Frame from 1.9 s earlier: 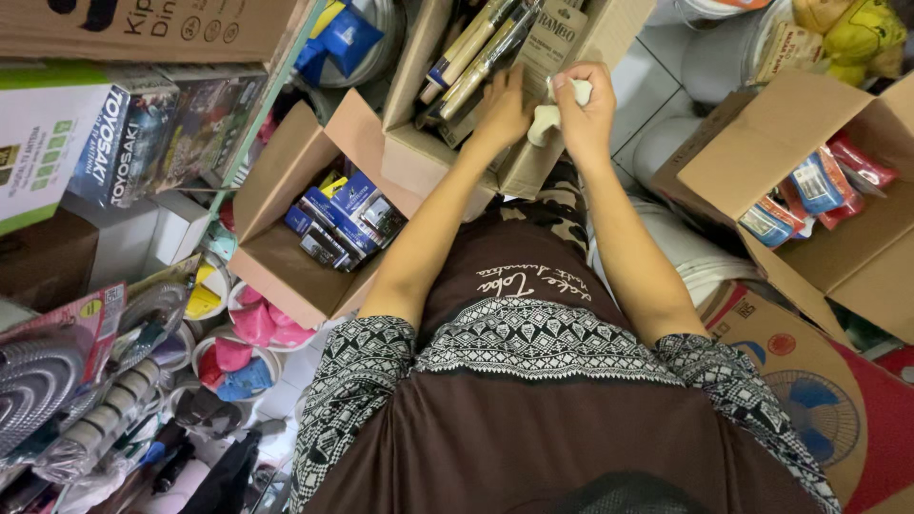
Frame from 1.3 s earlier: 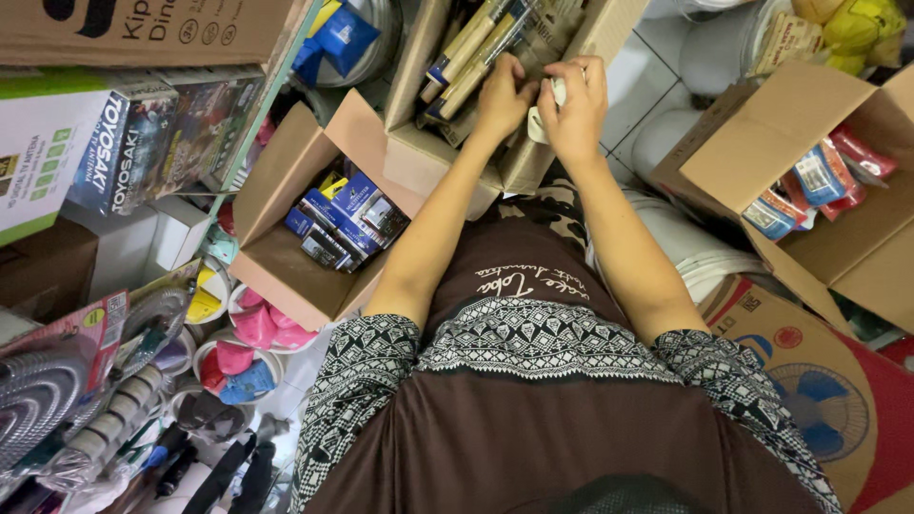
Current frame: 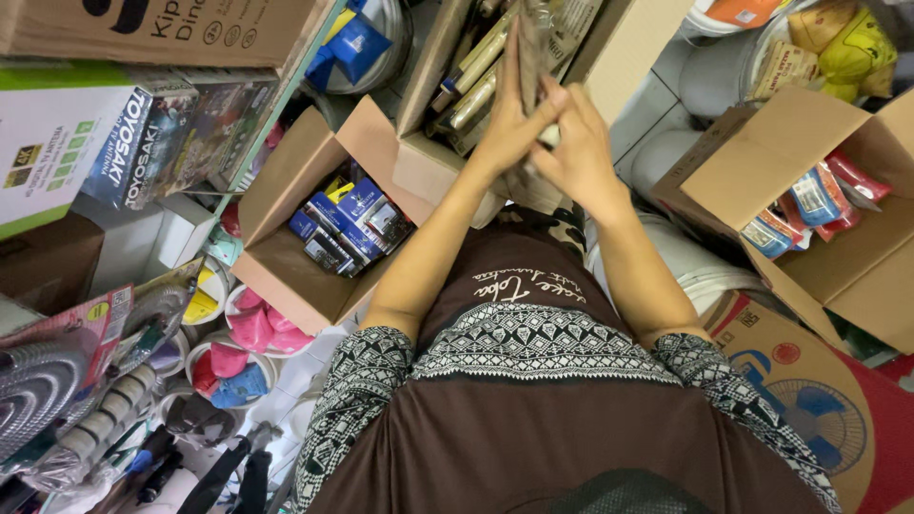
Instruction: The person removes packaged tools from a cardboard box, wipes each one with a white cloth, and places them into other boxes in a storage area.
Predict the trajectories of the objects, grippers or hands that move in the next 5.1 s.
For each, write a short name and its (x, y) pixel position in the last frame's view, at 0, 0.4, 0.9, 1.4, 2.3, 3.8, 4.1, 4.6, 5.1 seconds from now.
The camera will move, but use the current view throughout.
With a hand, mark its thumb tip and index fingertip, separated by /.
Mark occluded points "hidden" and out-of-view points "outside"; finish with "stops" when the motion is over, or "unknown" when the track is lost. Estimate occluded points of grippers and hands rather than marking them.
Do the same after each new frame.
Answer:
white cloth: (550, 134) (619, 57) (605, 62) (611, 58) (774, 38) (905, 18) (770, 31) (797, 62) (807, 52)
packaged soldering iron: (534, 86) (546, 114) (545, 113) (567, 120) (717, 66) outside outside outside outside
left hand: (559, 99)/(511, 29) (537, 84)/(579, 88) (540, 103)/(570, 100) (573, 103)/(589, 84) (689, 54)/(722, 35) outside outside outside outside
right hand: (530, 139)/(547, 81) (612, 84)/(681, 30) (617, 69)/(608, 37) (621, 80)/(615, 43) (792, 46)/(786, 15) (872, 75)/outside (763, 101)/(782, 36) (786, 99)/(797, 38) (769, 123)/(800, 65)

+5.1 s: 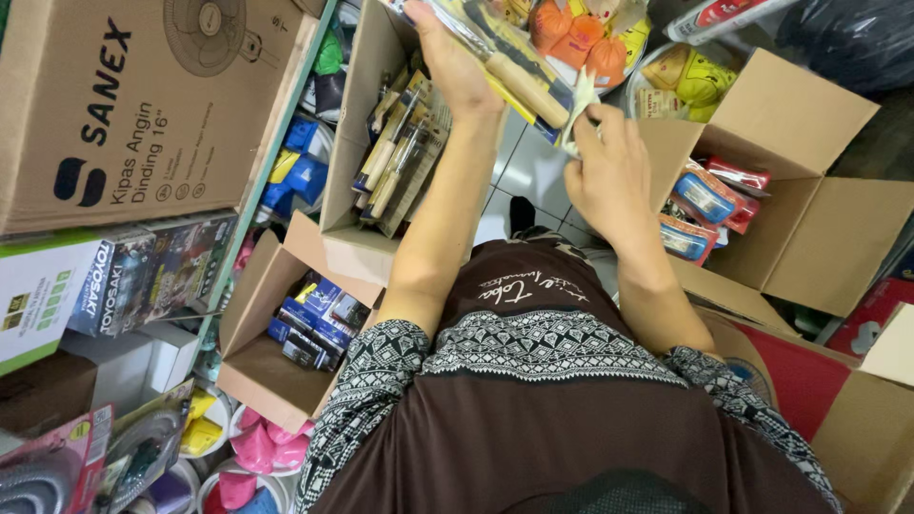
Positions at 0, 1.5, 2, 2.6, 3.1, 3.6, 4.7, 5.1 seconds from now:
white cloth: (578, 109) (656, 114) outside outside outside outside outside outside
packaged soldering iron: (497, 54) (689, 12) outside outside outside outside outside outside
left hand: (408, 12)/outside (663, 39)/outside outside outside outside outside outside outside
right hand: (580, 162)/(576, 118) (655, 81)/(665, 63) outside outside outside outside outside outside

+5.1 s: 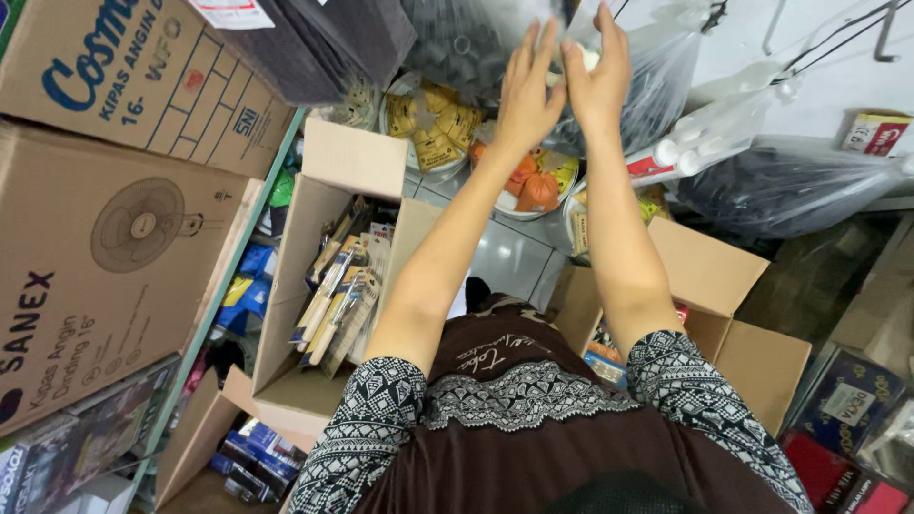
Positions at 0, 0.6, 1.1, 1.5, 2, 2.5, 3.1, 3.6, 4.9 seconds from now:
white cloth: (587, 59) (468, 275) (340, 333) (347, 327) (353, 324) (409, 334) (359, 313) (355, 323) (365, 315)
packaged soldering iron: hidden (380, 264) (380, 264) (370, 279) (352, 305) (413, 314) (411, 295) (409, 309) (400, 267)
left hand: (559, 83)/(549, 24) (451, 300)/(447, 267) (337, 326)/(313, 306) (339, 307)/(333, 299) (320, 344)/(311, 315) (360, 366)/(387, 329) (365, 315)/(403, 302) (376, 324)/(390, 304) (359, 288)/(367, 253)
right hand: (569, 44)/(603, 7) (449, 268)/(447, 252) (330, 329)/(325, 320) (337, 319)/(332, 309) (347, 303)/(345, 277) (395, 297)/(408, 297) (354, 332)/(360, 297) (364, 337)/(360, 312) (369, 346)/(350, 327)

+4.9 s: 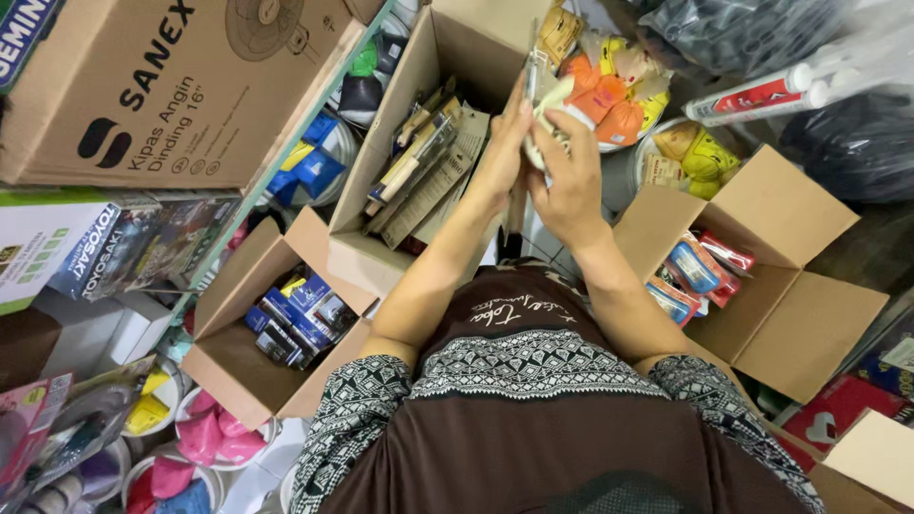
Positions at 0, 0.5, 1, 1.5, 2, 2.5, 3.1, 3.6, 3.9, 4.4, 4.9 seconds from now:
white cloth: (551, 120) (617, 110) (586, 116) (558, 123) (547, 124) (613, 165) (595, 144) (602, 204) (574, 185) (598, 184) (589, 188)
packaged soldering iron: (526, 128) (509, 106) (533, 141) (520, 113) (533, 93) (536, 112) (570, 122) (549, 119) (530, 103) (534, 113) (562, 124)
left hand: (521, 109)/(525, 83) (491, 83)/(539, 100) (519, 117)/(550, 146) (498, 81)/(542, 81) (514, 83)/(548, 78) (511, 78)/(559, 87) (555, 97)/(585, 89) (503, 68)/(561, 75) (488, 61)/(528, 74) (486, 71)/(527, 76) (546, 94)/(572, 98)
right hand: (534, 163)/(535, 126) (619, 130)/(637, 98) (591, 132)/(584, 120) (558, 154)/(561, 104) (552, 174)/(545, 123) (622, 185)/(615, 159) (601, 182)/(594, 146) (601, 212)/(595, 180) (579, 223)/(567, 189) (596, 212)/(595, 185) (594, 209)/(592, 191)

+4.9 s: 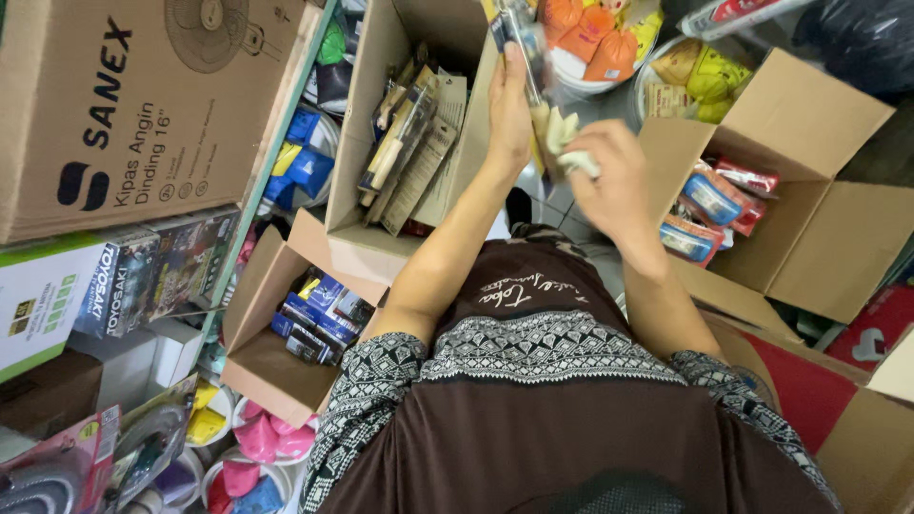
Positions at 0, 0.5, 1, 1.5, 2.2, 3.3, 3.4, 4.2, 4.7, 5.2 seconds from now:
white cloth: (568, 146) (673, 50) (677, 83) outside outside outside outside (515, 73) (452, 120) (465, 112)
packaged soldering iron: (528, 79) (582, 109) (691, 0) outside outside outside outside hidden hidden hidden
left hand: (509, 47)/(541, 44) (579, 95)/(602, 95) (644, 28)/outside outside outside outside outside (513, 112)/(504, 79) (439, 142)/(414, 100) (423, 124)/(407, 89)
right hand: (578, 167)/(571, 148) (681, 68)/(680, 46) (662, 61)/(674, 39) outside outside outside outside (499, 72)/(492, 52) (441, 114)/(436, 102) (457, 108)/(453, 98)

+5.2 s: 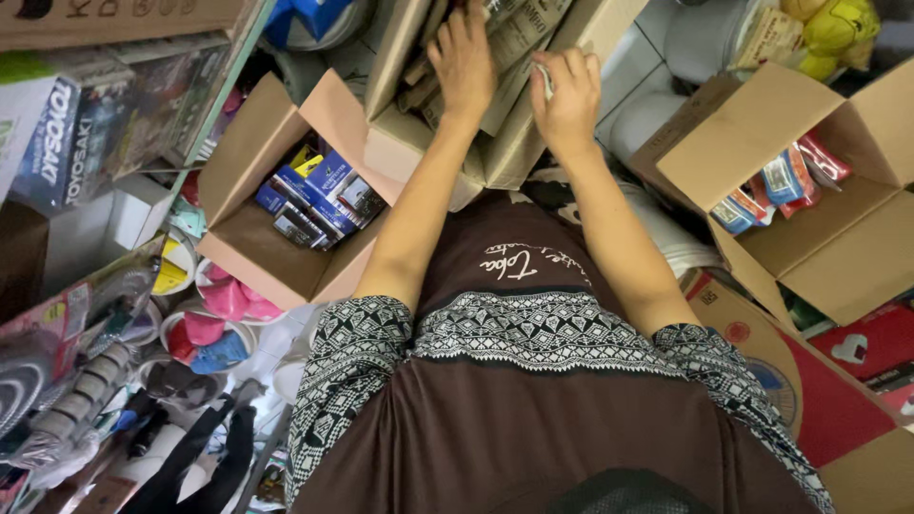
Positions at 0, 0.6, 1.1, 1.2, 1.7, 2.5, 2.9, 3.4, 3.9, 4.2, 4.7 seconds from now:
white cloth: (544, 80) (549, 79) (566, 83) (583, 94) (646, 43) (723, 15) (719, 54) (673, 54) (622, 112) (639, 140) (631, 150)
packaged soldering iron: hidden outside outside outside (593, 60) (630, 70) (628, 78) (606, 95) (591, 71) (576, 38) (590, 35)
left hand: (476, 50)/outside (483, 43)/(475, 24) (525, 50)/(509, 30) (544, 63)/(530, 38) (573, 139)/(603, 77) (592, 150)/(624, 85) (593, 148)/(632, 88) (609, 80)/(629, 68) (583, 54)/(615, 79) (567, 23)/(597, 41) (578, 15)/(618, 20)
right hand: (535, 69)/(536, 57) (542, 72)/(542, 60) (558, 68)/(563, 50) (604, 47)/(603, 32) (633, 36)/(654, 7) (712, 4)/(718, 5) (719, 45)/(733, 35) (650, 74)/(696, 30) (586, 165)/(590, 132) (645, 137)/(657, 108) (650, 136)/(656, 114)

